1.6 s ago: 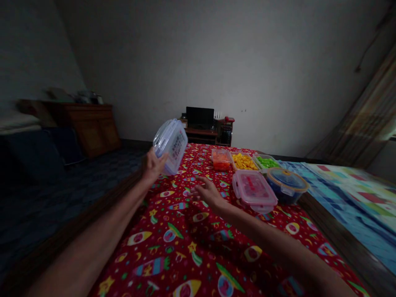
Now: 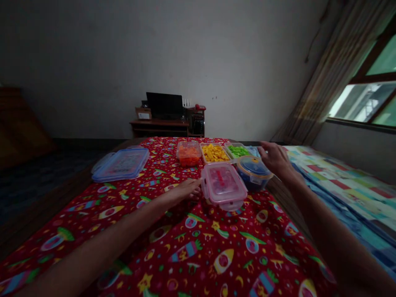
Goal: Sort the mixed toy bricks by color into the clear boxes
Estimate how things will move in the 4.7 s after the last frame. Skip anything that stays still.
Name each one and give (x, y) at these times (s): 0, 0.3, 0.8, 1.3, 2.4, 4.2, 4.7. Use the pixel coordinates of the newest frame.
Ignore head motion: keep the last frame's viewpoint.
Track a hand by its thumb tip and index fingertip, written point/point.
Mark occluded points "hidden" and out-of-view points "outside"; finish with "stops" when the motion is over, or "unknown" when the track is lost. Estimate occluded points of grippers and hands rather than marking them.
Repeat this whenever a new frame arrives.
pink rectangular lid: (223, 181) (223, 180) (223, 177) (211, 186) (97, 130) (120, 164) (120, 164)
round clear lid with orange seal: (254, 166) (254, 165) (255, 152) (214, 173) (111, 130) (121, 159) (121, 159)
clear rectangular box for yellow bricks: (215, 153) (215, 153) (215, 153) (215, 153) (215, 153) (216, 151) (199, 159)
clear rectangular box for green bricks: (238, 152) (238, 152) (238, 152) (238, 152) (238, 152) (238, 152) (225, 156)
left hand: (205, 180)/(204, 190) (211, 177)/(207, 185) (212, 173)/(212, 172) (188, 169)/(198, 166) (109, 145)/(94, 130) (210, 160)/(210, 167) unknown
right hand: (259, 150)/(258, 148) (272, 168)/(279, 175) (276, 154)/(282, 153) (239, 171)/(239, 176) (194, 233)/(189, 232) unknown

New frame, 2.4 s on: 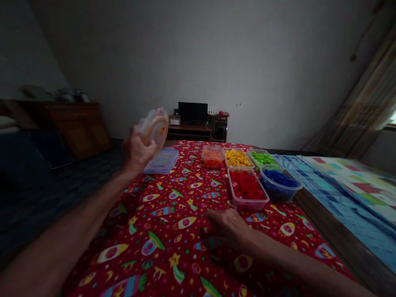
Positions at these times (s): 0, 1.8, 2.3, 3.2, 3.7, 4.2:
pink rectangular lid: (150, 132) (158, 160) stops
round clear lid with orange seal: (157, 132) (159, 156) stops
clear rectangular box for yellow bricks: (237, 158) (239, 156) (223, 161) (169, 178) (159, 186) (172, 189)
clear rectangular box for green bricks: (262, 159) (262, 159) (248, 162) (211, 169) (199, 181) (204, 178)
left hand: (156, 143)/(147, 132) (233, 163)/(232, 170) unknown

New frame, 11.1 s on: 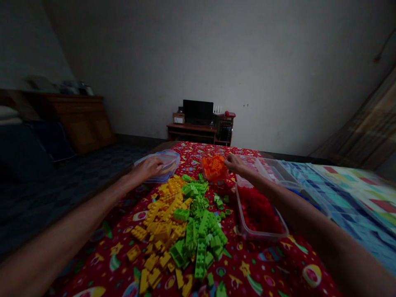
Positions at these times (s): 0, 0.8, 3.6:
clear box for orange bricks: (215, 167) (196, 172) (224, 169)
left hand: (162, 165)/(162, 166) (193, 189)/(199, 178) (179, 190)/(173, 199)
right hand: (226, 163)/(225, 168) (204, 194)/(191, 189) (246, 168)/(246, 168)

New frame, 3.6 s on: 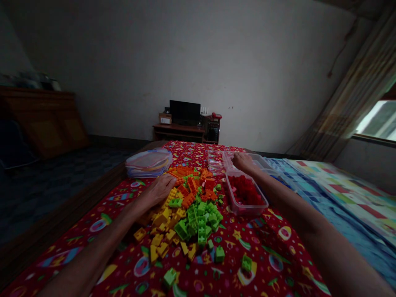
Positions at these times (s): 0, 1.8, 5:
pinkish rectangular box for red bricks: (245, 193) (183, 165) (249, 200)
round clear container for blue bricks: (274, 177) (274, 177) (279, 186)
left hand: (177, 180)/(171, 189) (178, 173)/(176, 161) (199, 188)/(202, 188)
right hand: (234, 160)/(234, 160) (185, 177)/(184, 179) (268, 193)/(268, 203)

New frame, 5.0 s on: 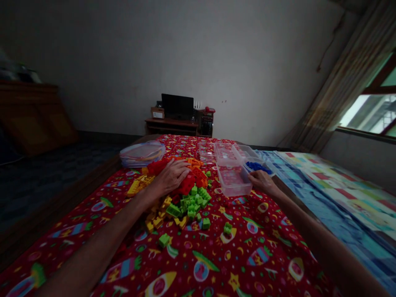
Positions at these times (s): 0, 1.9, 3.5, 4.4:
round clear container for blue bricks: (258, 170) (189, 153) (173, 146) (166, 140)
left hand: (188, 172)/(192, 173) (160, 153)/(166, 144) (175, 164)/(179, 151) (175, 162)/(179, 153)
right hand: (249, 176)/(250, 184) (206, 142)/(206, 143) (184, 148)/(173, 139) (183, 147)/(170, 137)

